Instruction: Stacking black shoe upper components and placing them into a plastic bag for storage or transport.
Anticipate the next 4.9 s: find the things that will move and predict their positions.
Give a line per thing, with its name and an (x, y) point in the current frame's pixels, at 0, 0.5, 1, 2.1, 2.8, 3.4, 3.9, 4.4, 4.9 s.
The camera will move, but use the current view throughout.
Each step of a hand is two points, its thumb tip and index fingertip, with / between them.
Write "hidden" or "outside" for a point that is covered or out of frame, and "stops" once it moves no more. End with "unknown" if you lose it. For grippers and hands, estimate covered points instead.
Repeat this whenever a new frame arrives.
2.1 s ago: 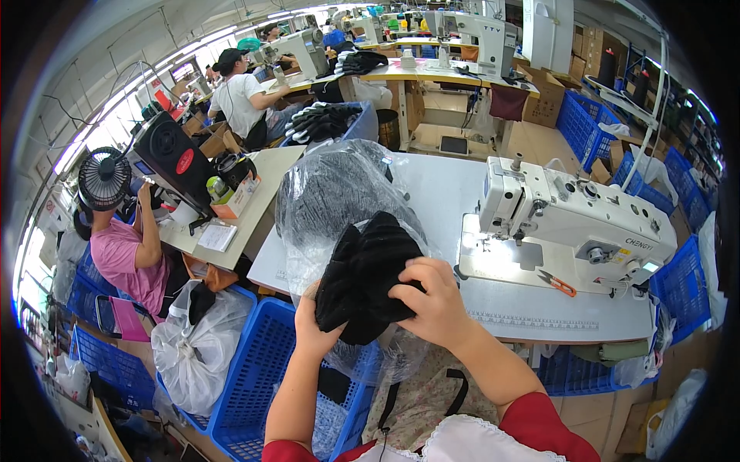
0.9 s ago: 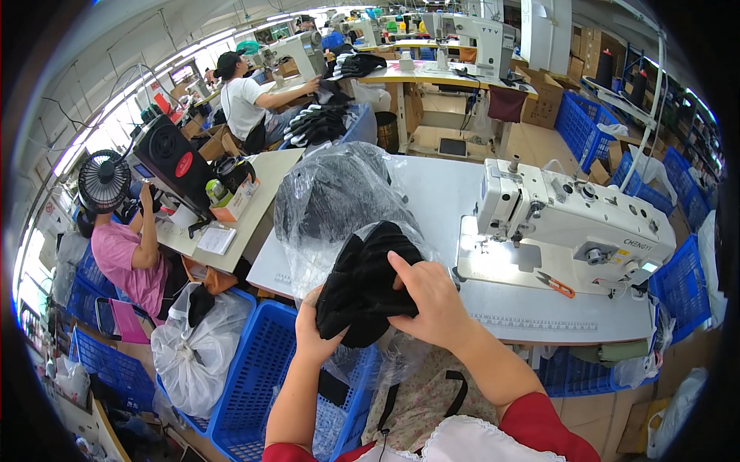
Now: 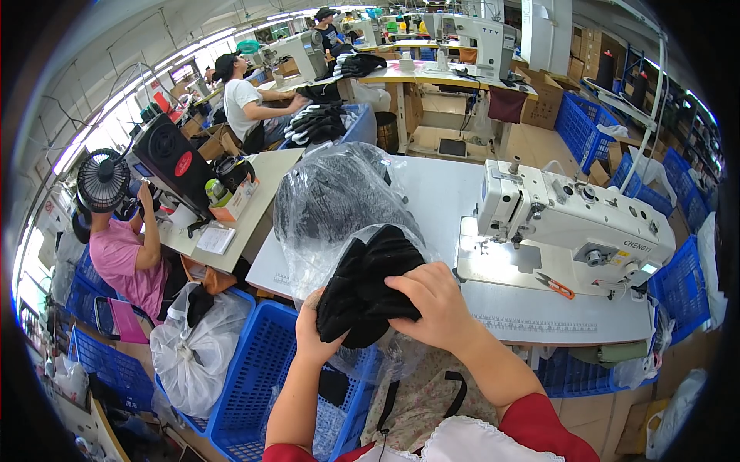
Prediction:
stack of black shoe uppers: (368, 285) (367, 285) (370, 288) (373, 291) (362, 286) (364, 276) (363, 270) (371, 277) (370, 272)
left hand: (352, 320)/(326, 289) (353, 321)/(325, 290) (353, 322)/(326, 292) (354, 323)/(327, 293) (323, 297)/(324, 281) (357, 301)/(311, 280) (351, 306)/(334, 287) (354, 307)/(343, 293) (352, 303)/(341, 288)
right hand: (397, 318)/(387, 273) (401, 323)/(384, 287) (399, 329)/(389, 303) (399, 333)/(400, 305) (387, 341)/(372, 327) (401, 321)/(377, 302) (404, 314)/(378, 297) (384, 244)/(378, 235) (371, 224)/(378, 213)

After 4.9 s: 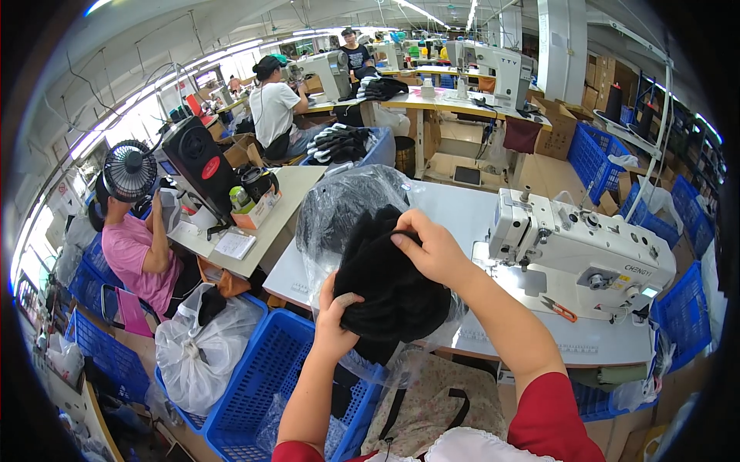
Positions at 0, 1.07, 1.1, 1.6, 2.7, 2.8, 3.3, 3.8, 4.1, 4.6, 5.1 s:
stack of black shoe uppers: (390, 284) (396, 303) (395, 306) (371, 273) (375, 261) (381, 260) (381, 270) (388, 269) (387, 271) (391, 274) (393, 277)
black shoe upper piece: hidden (403, 214) (410, 208) (506, 376) hidden hidden hidden hidden hidden hidden hidden
left hand: (368, 313)/(360, 298) (364, 307)/(359, 289) (363, 307)/(357, 288) (357, 285)/(344, 264) (370, 291)/(368, 272) (369, 296)/(365, 275) (357, 292)/(353, 277) (362, 298)/(359, 284) (363, 300)/(360, 285) (361, 306)/(360, 287) (367, 307)/(357, 278)
right hand: (395, 240)/(402, 231) (468, 171)/(459, 159) (482, 167)/(474, 155) (538, 350)/(524, 343) (397, 388)/(398, 386) (399, 390)/(399, 388) (448, 385)/(439, 382) (426, 245)/(425, 231) (424, 252)/(424, 243) (420, 261)/(408, 258) (424, 236)/(421, 225)

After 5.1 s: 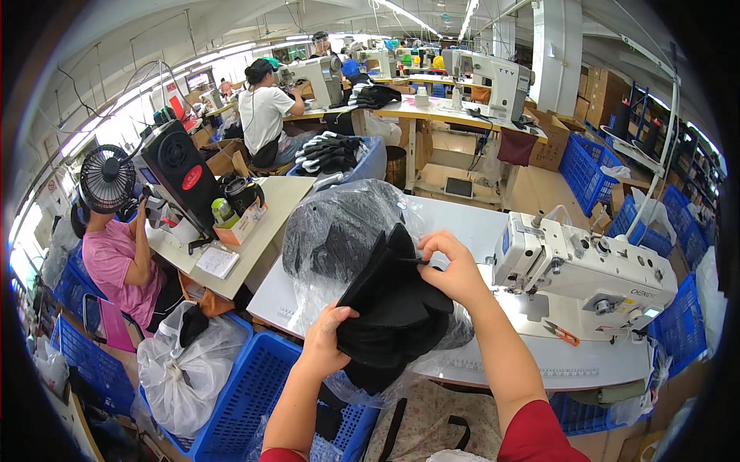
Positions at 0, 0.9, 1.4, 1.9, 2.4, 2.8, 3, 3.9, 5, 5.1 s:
stack of black shoe uppers: (391, 310) (393, 308) (397, 314) (376, 296) (376, 287) (376, 296) (375, 319) (442, 150) (468, 235) (468, 235)
clear plastic bag: (335, 239) (335, 239) (335, 239) (335, 239) (335, 239) (335, 239) (335, 239) (335, 239) (365, 274) (366, 272)
left hand: (361, 340)/(351, 312) (360, 339)/(356, 315) (360, 342)/(361, 318) (350, 292)/(339, 269) (345, 287)/(344, 264) (349, 278)/(325, 214) (365, 285)/(398, 224) (406, 136)/(396, 137) (393, 325)/(389, 290) (376, 324)/(372, 290)
right hand: (426, 264)/(423, 253) (415, 261)/(412, 246) (421, 267)/(412, 249) (415, 245)/(400, 251) (403, 292)/(400, 254) (393, 290)/(395, 248) (382, 289)/(377, 246) (406, 348)/(410, 317) (419, 316)/(420, 315) (429, 296)/(429, 296)

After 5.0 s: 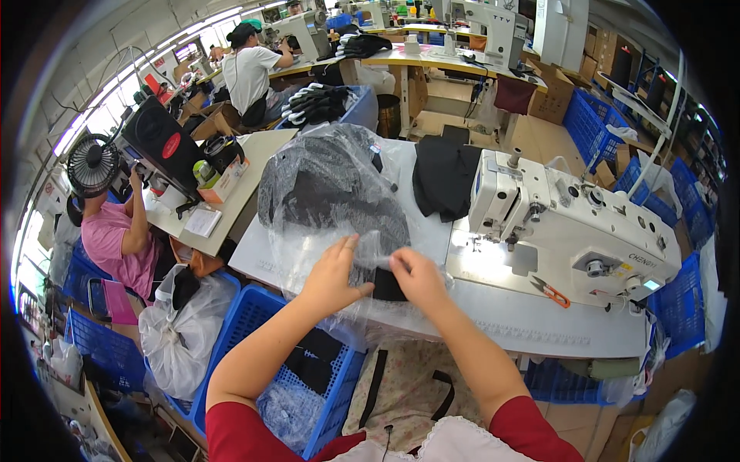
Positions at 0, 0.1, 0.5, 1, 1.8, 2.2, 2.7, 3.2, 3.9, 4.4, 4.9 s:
black shoe upper piece: (387, 281) (387, 281) (387, 281) (386, 277) (392, 283) (389, 287) (391, 290) (394, 311) (405, 307) (413, 317) (420, 350)
clear plastic bag: (335, 219) (331, 222) (310, 240) (311, 265) (318, 271) (318, 270) (333, 257) (341, 263) (330, 249) (342, 244) (336, 233)
left hand: (364, 272)/(358, 235) (346, 271)/(342, 235) (319, 264)/(334, 246) (300, 257)/(320, 211) (308, 254)/(331, 250) (344, 272)/(346, 258) (355, 280)/(350, 271) (383, 308)/(372, 291) (398, 306)/(399, 297) (383, 286)/(382, 282) (363, 266)/(360, 268)
right hand: (391, 262)/(395, 262) (398, 241)/(400, 241) (382, 235)/(383, 226) (422, 270)/(417, 258) (416, 263)/(411, 252) (419, 260)/(412, 253) (422, 262)/(414, 253) (419, 291)/(413, 278) (442, 296)/(437, 294) (451, 309)/(448, 306) (473, 349)/(459, 339)

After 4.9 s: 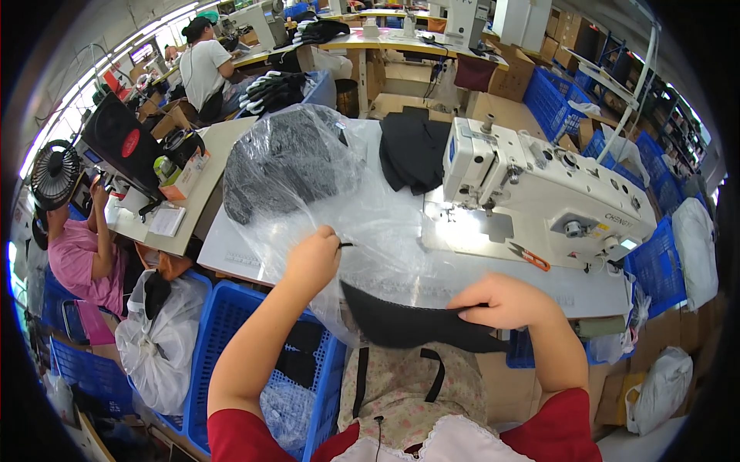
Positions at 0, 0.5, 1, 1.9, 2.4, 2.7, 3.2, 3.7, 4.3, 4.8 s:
black shoe upper piece: (416, 323) (308, 148) (286, 203) (385, 55) (356, 125) stops
clear plastic bag: (312, 208) (301, 199) (296, 186) (309, 199) (302, 198) (288, 200) (309, 204) (294, 200) (283, 203) (259, 189)
small black fabric strip: (346, 245) (352, 255) (352, 257) (351, 261) (354, 260) (333, 251) (239, 260) hidden hidden hidden
left hand: (338, 247)/(334, 249) (346, 260)/(345, 257) (346, 269)/(345, 257) (348, 266)/(349, 259) (351, 265)/(351, 259) (329, 257)/(331, 254) (235, 265)/(245, 263) (307, 300)/(307, 281) (179, 193)/(197, 177) (153, 194)/(170, 166)
right hand: (466, 317)/(449, 309) (428, 172)/(421, 168) (355, 281)/(328, 258) (445, 50)/(446, 50) (393, 143)/(401, 138) (341, 238)/(354, 238) (322, 195)/(332, 180) (313, 231)/(317, 181) (269, 174)/(264, 144) (323, 150)/(315, 145)

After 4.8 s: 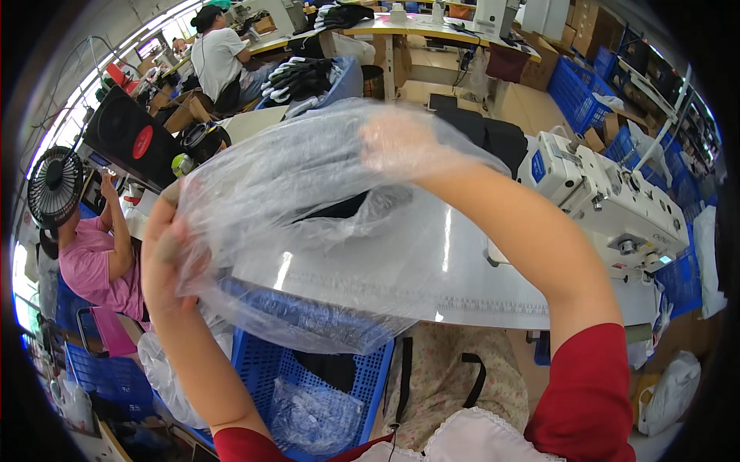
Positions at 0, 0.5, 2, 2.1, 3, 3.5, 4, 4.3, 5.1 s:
clear plastic bag: (318, 202) (331, 221) (341, 201) (345, 201) (394, 225) (367, 259) (306, 250) (273, 243) (273, 243)
stack of black shoe uppers: (324, 173) (324, 173) (325, 170) (328, 168) (393, 173) (368, 194) (375, 191) (382, 206) (395, 207)
left hand: (182, 224)/(200, 177) (258, 279)/(234, 207) (271, 178)/(270, 184) (271, 177)/(270, 184) (264, 182)/(269, 161) (290, 208)/(286, 201) (245, 215)/(243, 203) (343, 255)/(334, 225) (363, 284)/(359, 271)

